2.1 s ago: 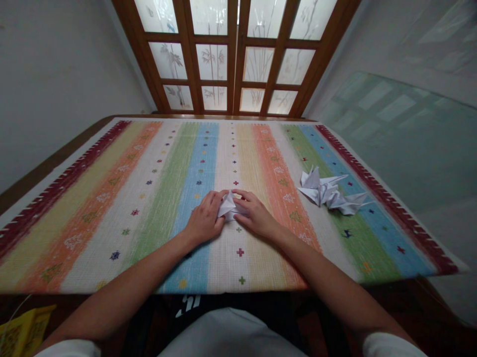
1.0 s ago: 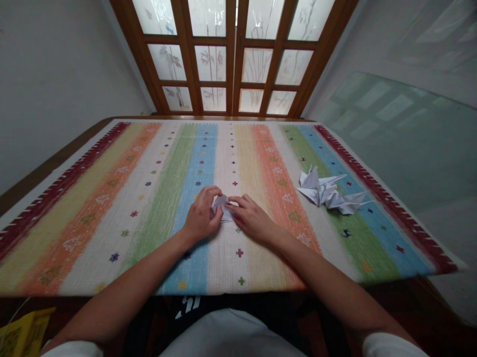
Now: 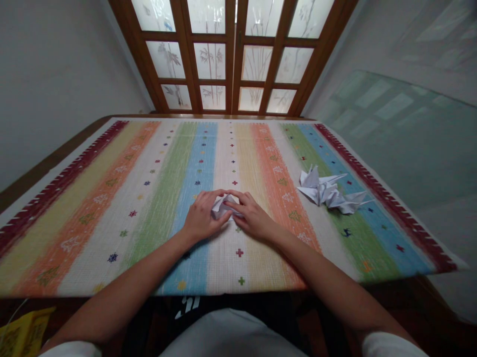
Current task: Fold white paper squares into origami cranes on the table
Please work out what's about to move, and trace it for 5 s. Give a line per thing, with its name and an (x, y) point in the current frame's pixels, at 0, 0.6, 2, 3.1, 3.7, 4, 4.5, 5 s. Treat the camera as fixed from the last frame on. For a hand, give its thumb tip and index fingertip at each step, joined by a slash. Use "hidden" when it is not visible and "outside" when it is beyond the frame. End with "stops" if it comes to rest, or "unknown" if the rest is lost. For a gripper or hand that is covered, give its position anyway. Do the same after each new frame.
partly folded white origami paper: (225, 206) (223, 207) (224, 210) (222, 221) (229, 215) stops
left hand: (228, 210)/(226, 194) (228, 211)/(226, 201) (221, 210)/(227, 197) (218, 208)/(211, 208) (230, 228)/(233, 217) (225, 224)/(231, 219) (230, 226)/(231, 221) (226, 219)/(227, 224)
right hand: (233, 214)/(219, 206) (232, 217)/(218, 204) (235, 215)/(229, 211) (238, 217)/(228, 214) (241, 213)/(235, 214) (237, 213)/(231, 211) (227, 205)/(232, 208) (232, 211)/(223, 204)

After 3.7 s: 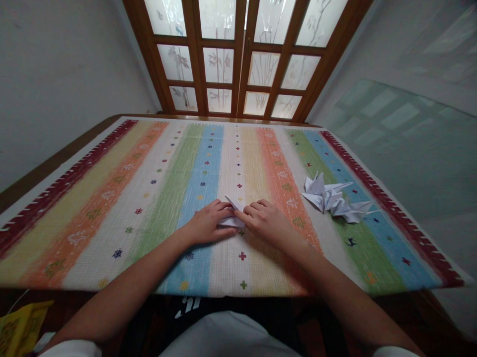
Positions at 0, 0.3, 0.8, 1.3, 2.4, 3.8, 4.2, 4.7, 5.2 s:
left hand: (234, 230)/(236, 220) (229, 226)/(235, 222) (233, 229)/(234, 223) (230, 221)/(230, 226) (225, 222)/(228, 226) (226, 222)/(227, 223) (226, 221)/(230, 221) (227, 224)/(231, 215) (224, 220)/(229, 214)
right hand: (245, 216)/(239, 216) (241, 216)/(235, 214) (231, 207)/(236, 210) (236, 213)/(227, 206) (237, 213)/(238, 215) (235, 215)/(229, 204) (236, 219)/(227, 204) (230, 225)/(228, 220) (240, 218)/(240, 208)

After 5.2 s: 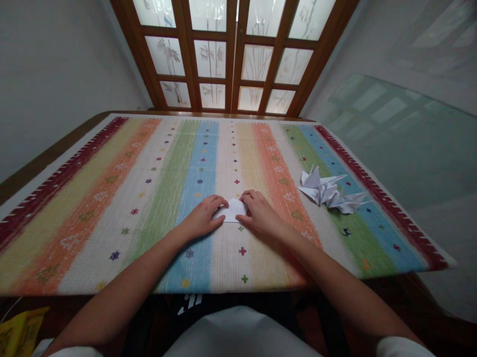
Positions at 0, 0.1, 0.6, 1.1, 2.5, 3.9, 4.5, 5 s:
partly folded white origami paper: (233, 210) (233, 210) (228, 196) (225, 202) (231, 208) (231, 206) (231, 204) (227, 204)
left hand: (223, 217)/(228, 211) (223, 215)/(225, 208) (224, 204)/(216, 198) (226, 202)/(225, 204) (227, 223)/(228, 203) (233, 227)/(231, 195) (233, 217)/(230, 194) (230, 216)/(228, 195)
right hand: (239, 214)/(238, 205) (239, 213)/(238, 204) (233, 209)/(230, 195) (230, 220)/(225, 215) (242, 201)/(240, 202) (237, 200)/(238, 205) (230, 228)/(229, 223) (230, 219)/(232, 221)

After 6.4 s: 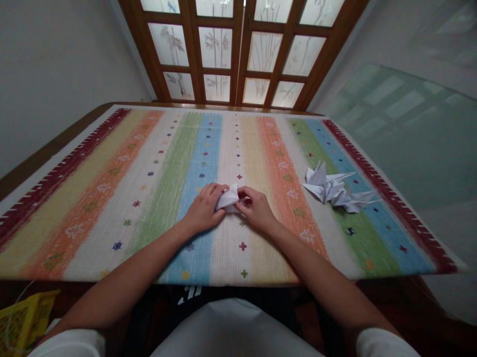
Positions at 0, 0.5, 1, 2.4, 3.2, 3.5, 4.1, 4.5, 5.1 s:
partly folded white origami paper: (229, 199) (225, 211) (225, 214) (233, 209) (236, 201) (235, 202) (235, 201) (234, 203) (230, 207)
left hand: (221, 209)/(230, 192) (216, 203)/(227, 189) (217, 202)/(215, 204) (218, 218)/(238, 219) (231, 215)/(233, 216) (230, 212)/(234, 209) (227, 215)/(232, 216) (227, 214)/(231, 216) (222, 205)/(224, 208)
right hand: (234, 203)/(233, 200) (240, 207)/(229, 205) (236, 209)/(233, 211) (243, 201)/(244, 201) (241, 202)/(241, 200) (238, 205)/(236, 178) (234, 210)/(230, 191) (238, 208)/(231, 192) (231, 219)/(233, 215)

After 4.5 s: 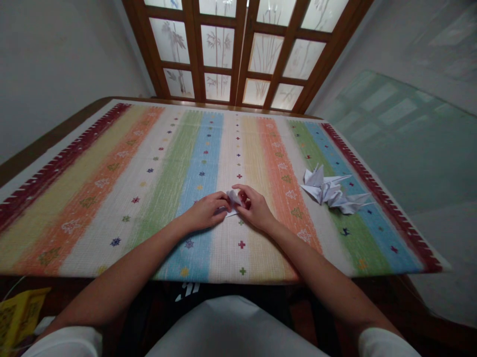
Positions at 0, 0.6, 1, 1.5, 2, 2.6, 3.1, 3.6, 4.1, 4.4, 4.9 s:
left hand: (226, 212)/(230, 214) (222, 203)/(224, 207) (223, 211)/(227, 211) (226, 206)/(229, 199) (225, 197)/(221, 184) (225, 199)/(224, 191) (223, 196)/(226, 186) (227, 205)/(226, 190) (224, 198)/(228, 201) (226, 199)/(229, 202) (228, 204)/(229, 198)
right hand: (237, 206)/(230, 190) (230, 218)/(232, 214) (234, 211)/(233, 197) (240, 203)/(240, 189) (240, 201)/(242, 195) (237, 203)/(240, 194) (236, 211)/(235, 198) (238, 203)/(238, 188) (241, 201)/(236, 202) (238, 202)/(237, 205) (236, 208)/(238, 191)

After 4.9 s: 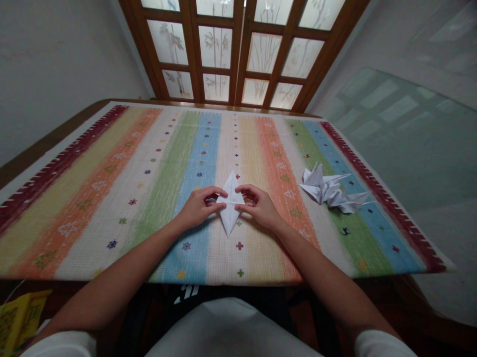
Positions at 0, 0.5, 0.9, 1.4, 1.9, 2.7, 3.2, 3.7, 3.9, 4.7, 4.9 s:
left hand: (226, 204)/(226, 199) (228, 202)/(227, 200) (227, 204)/(228, 202) (225, 203)/(228, 189) (221, 197)/(226, 199) (225, 201)/(225, 201) (227, 211)/(230, 209) (232, 215)/(233, 215) (231, 213)/(232, 215) (225, 207)/(230, 207) (223, 209)/(228, 212)
right hand: (234, 208)/(235, 192) (235, 204)/(240, 192) (233, 210)/(227, 202) (236, 203)/(234, 189) (239, 200)/(234, 204) (239, 199)/(240, 190) (240, 200)/(232, 200) (240, 211)/(235, 213) (239, 214)/(234, 213) (238, 203)/(235, 205) (238, 203)/(233, 199)

